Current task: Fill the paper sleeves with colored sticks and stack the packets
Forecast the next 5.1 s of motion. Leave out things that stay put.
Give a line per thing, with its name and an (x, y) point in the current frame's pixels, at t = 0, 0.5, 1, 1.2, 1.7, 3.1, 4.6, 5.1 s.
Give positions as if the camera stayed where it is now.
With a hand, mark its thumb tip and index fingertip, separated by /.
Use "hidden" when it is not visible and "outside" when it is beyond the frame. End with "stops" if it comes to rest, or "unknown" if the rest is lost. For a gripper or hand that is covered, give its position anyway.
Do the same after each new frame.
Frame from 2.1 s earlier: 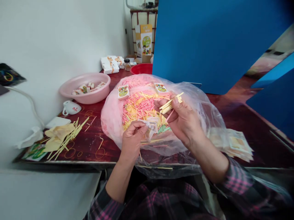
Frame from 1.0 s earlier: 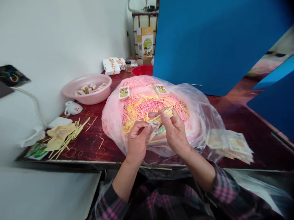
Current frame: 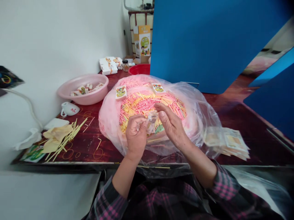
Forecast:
printed paper sleeve: (151, 123) (164, 127) (183, 133) (235, 131) (233, 142) stops
printed paper sleeve: hidden (142, 124) (142, 124) (142, 124) (142, 124) (138, 113) (146, 118) (143, 122)
left hand: (148, 120)/(149, 122) (167, 130)/(164, 121) (180, 138)/(176, 138) (173, 145)/(169, 140) (150, 147)/(152, 147) unknown
right hand: (156, 115)/(152, 108) (170, 121)/(169, 117) (193, 129)/(189, 125) (239, 125)/(234, 118) (238, 130)/(237, 122) (144, 112)/(147, 103) (157, 110)/(158, 119) (162, 120)/(160, 124)

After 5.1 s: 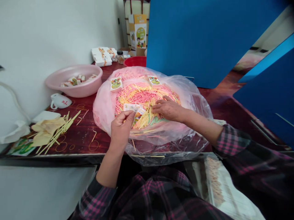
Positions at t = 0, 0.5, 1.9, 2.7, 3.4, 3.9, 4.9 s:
printed paper sleeve: (139, 114) (140, 114) (148, 121) (151, 121) (150, 118) (149, 107) (157, 112)
bunch of yellow sticks: hidden (151, 111) (161, 109) (162, 112) (159, 110) hidden hidden
left hand: (133, 113)/(134, 113) (136, 116)/(136, 117) (145, 120)/(146, 123) (147, 118)/(146, 123) (146, 118)/(147, 121) (146, 105)/(146, 108) (156, 114)/(153, 109)
right hand: (158, 112)/(155, 116) (154, 109)/(153, 111) (160, 108)/(155, 108) (161, 111)/(155, 111) (157, 109)/(150, 110) (153, 95)/(147, 95) (153, 109)/(156, 113)

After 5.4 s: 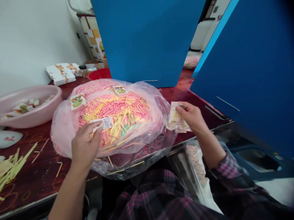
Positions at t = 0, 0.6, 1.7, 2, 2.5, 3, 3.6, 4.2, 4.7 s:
printed paper sleeve: (176, 114) (179, 125) stops
printed paper sleeve: (103, 123) (106, 124) (108, 124) (107, 120) (116, 123) (114, 137) (103, 136) (106, 136) (109, 134)
bunch of yellow and green sticks: hidden hidden hidden hidden hidden hidden hidden (113, 113) (106, 115)
left hand: (101, 127)/(101, 123) (98, 129)/(97, 121) (99, 122)/(103, 124) (99, 120)/(101, 119) (104, 125)/(107, 123) (102, 141)/(105, 143) (90, 141)/(91, 142) (95, 140)/(96, 138) (97, 138)/(97, 138)
right hand: (176, 108)/(173, 105) (181, 112)/(181, 105) (107, 121)/(107, 113) (103, 116)/(106, 115) (105, 118)/(124, 125) (121, 122)/(113, 125) (118, 126)/(118, 127) (111, 118)/(113, 121) (102, 110)/(103, 114)

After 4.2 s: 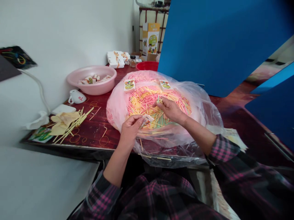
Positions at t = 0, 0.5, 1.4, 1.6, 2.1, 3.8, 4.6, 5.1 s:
printed paper sleeve: (147, 120) (149, 119) (151, 120) (152, 123) (141, 116) (153, 121) (158, 123) (170, 121)
bunch of yellow and green sticks: (159, 101) (167, 100) (159, 109) hidden hidden hidden hidden hidden
left hand: (145, 118)/(143, 118) (147, 117)/(144, 118) (150, 118)/(149, 121) (150, 116)/(149, 119) (140, 114)/(137, 116) (150, 119)/(150, 122) (157, 124)/(153, 114) (170, 125)/(166, 117)
right hand: (156, 105)/(155, 109) (168, 95)/(162, 99) (154, 110)/(150, 107) (153, 108)/(147, 107) (155, 118)/(151, 121) (160, 109)/(157, 110) (159, 116)/(159, 104) (170, 122)/(168, 121)

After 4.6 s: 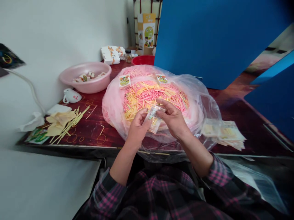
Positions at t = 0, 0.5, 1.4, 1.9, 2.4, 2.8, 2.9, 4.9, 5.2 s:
printed paper sleeve: (154, 119) (166, 116) (220, 122) hidden hidden hidden hidden hidden hidden
stack of filled paper packets: (229, 134) (229, 134) (221, 126) (228, 126) (220, 126) (222, 126) (222, 126) (227, 128) (230, 128)
left hand: (153, 120)/(148, 110) (167, 121)/(162, 113) (210, 138)/(206, 139) (221, 123)/(235, 117) (206, 124)/(204, 120) (209, 125)/(203, 115) (209, 125)/(204, 116) unknown
right hand: (155, 111)/(154, 100) (166, 118)/(165, 117) (228, 121)/(227, 115) (226, 122)/(232, 116) (225, 121)/(235, 120) (224, 121)/(235, 120) (224, 121)/(234, 120) (239, 121)/(232, 132) (239, 121)/(232, 131)

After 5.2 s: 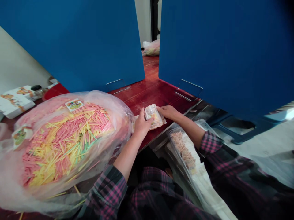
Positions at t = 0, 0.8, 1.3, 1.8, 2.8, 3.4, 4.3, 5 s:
stack of filled paper packets: (154, 116) (154, 114) (155, 116) (157, 119) (161, 107) (164, 110) (164, 105) (175, 109)
left hand: (152, 118)/(143, 107) (154, 121)/(144, 107) (158, 125)/(141, 107) (149, 118)/(144, 108) (152, 100)/(158, 98) (168, 119)/(159, 102) unknown
right hand: (155, 107)/(159, 115) (149, 116)/(148, 112) (154, 120)/(156, 111) (157, 116)/(160, 111) (164, 103)/(165, 96) (160, 118)/(162, 99) (174, 93)/(163, 98) (181, 105)/(177, 94)

